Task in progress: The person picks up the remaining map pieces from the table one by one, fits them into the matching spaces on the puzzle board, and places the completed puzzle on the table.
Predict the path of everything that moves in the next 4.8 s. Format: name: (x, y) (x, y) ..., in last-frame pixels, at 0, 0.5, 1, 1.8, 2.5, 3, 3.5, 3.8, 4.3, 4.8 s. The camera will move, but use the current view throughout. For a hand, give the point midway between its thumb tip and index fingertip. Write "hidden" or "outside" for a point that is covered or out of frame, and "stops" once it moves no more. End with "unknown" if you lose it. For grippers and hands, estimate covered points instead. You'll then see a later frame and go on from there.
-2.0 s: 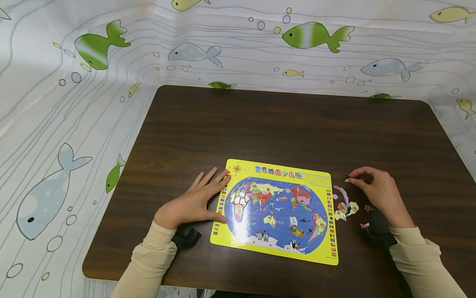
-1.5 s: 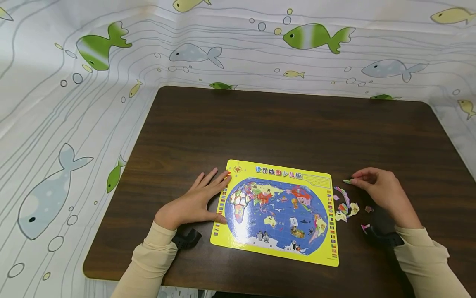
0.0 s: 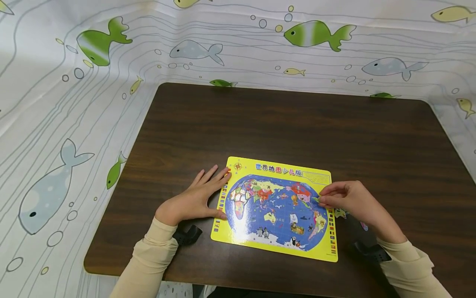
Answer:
small green map piece: (315, 199) (308, 203) (308, 203) stops
right hand: (317, 200) (311, 204) (309, 206) (305, 206) (305, 207) (302, 198) (302, 198) (308, 195) (329, 193) (346, 190)

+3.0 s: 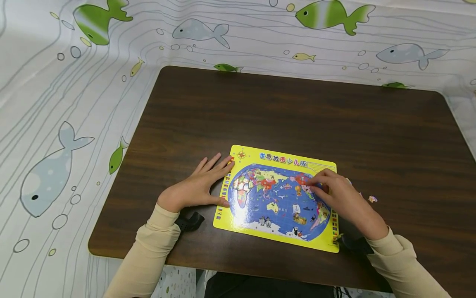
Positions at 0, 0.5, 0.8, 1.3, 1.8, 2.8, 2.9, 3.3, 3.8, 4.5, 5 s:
right hand: (306, 190) (306, 190) (313, 188) (334, 186) (352, 183) (342, 183) (342, 184) stops

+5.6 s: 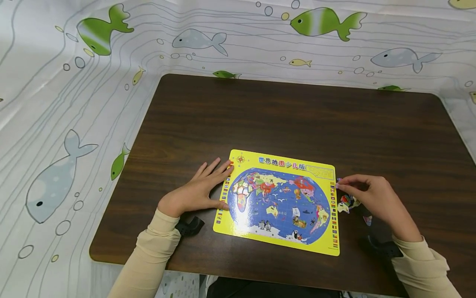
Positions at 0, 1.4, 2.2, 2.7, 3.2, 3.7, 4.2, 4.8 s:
small pink map piece: (337, 185) (307, 179) (302, 179) (301, 179) (297, 180) (290, 188) stops
right hand: (338, 187) (308, 180) (302, 181) (301, 180) (297, 180) (289, 189) stops

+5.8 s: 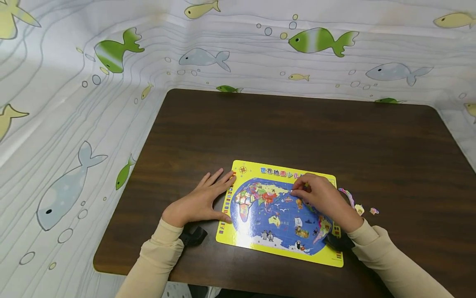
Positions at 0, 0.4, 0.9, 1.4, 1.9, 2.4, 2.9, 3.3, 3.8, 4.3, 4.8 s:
right hand: (290, 195) (291, 195) (291, 195) (290, 196) (290, 195) (292, 193) (320, 179) (334, 181) (338, 188) (340, 186) (343, 186)

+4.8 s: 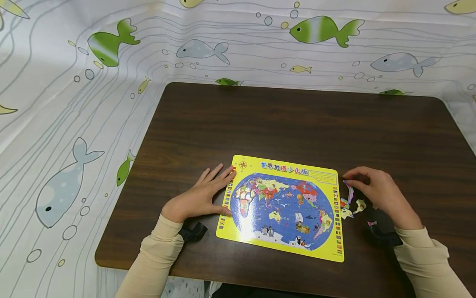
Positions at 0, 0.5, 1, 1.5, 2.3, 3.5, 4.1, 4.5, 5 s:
long curved pink-purple map piece: (350, 192) (351, 192) (352, 192) (356, 192) (343, 196) (326, 216) (322, 216) (321, 217) (322, 222)
right hand: (345, 182) (344, 182) (343, 181) (347, 181) (337, 186) (322, 204) (322, 205) (321, 209) (317, 212)

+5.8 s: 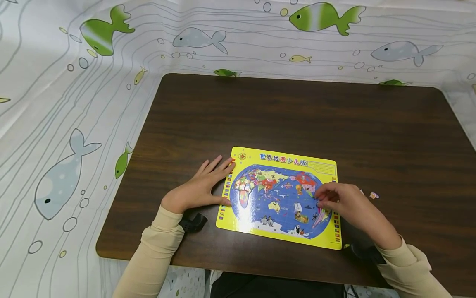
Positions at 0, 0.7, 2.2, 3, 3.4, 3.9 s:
right hand: (313, 206) (312, 205) (313, 211) (313, 210) (329, 196) (364, 187)

